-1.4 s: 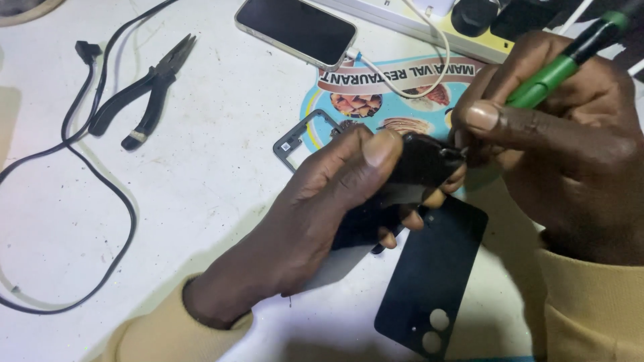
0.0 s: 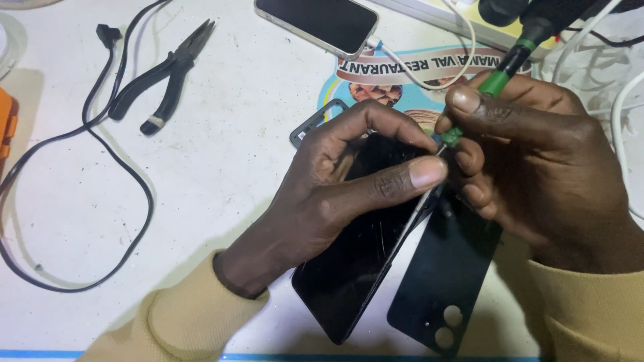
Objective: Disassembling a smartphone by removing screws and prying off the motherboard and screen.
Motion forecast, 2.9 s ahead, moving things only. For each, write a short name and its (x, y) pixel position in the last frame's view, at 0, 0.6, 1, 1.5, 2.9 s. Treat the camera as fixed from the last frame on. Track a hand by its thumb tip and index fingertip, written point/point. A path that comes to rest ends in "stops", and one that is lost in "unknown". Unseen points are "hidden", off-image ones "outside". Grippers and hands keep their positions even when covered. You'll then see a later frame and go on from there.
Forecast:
black smartphone screen assembly: (362, 241) (323, 197) (313, 185) (306, 175) (293, 156)
green and black screwdriver: (483, 96) (536, 119) (479, 156) (466, 179) (446, 165)
left hand: (432, 175)/(428, 155) (379, 106)/(351, 99) (353, 90)/(326, 89) (326, 79)/(304, 84) (268, 53)/(257, 58)
right hand: (456, 97)/(445, 122) (470, 116)/(514, 100) (379, 143)/(409, 144) (371, 167)/(402, 162) (379, 188)/(397, 185)

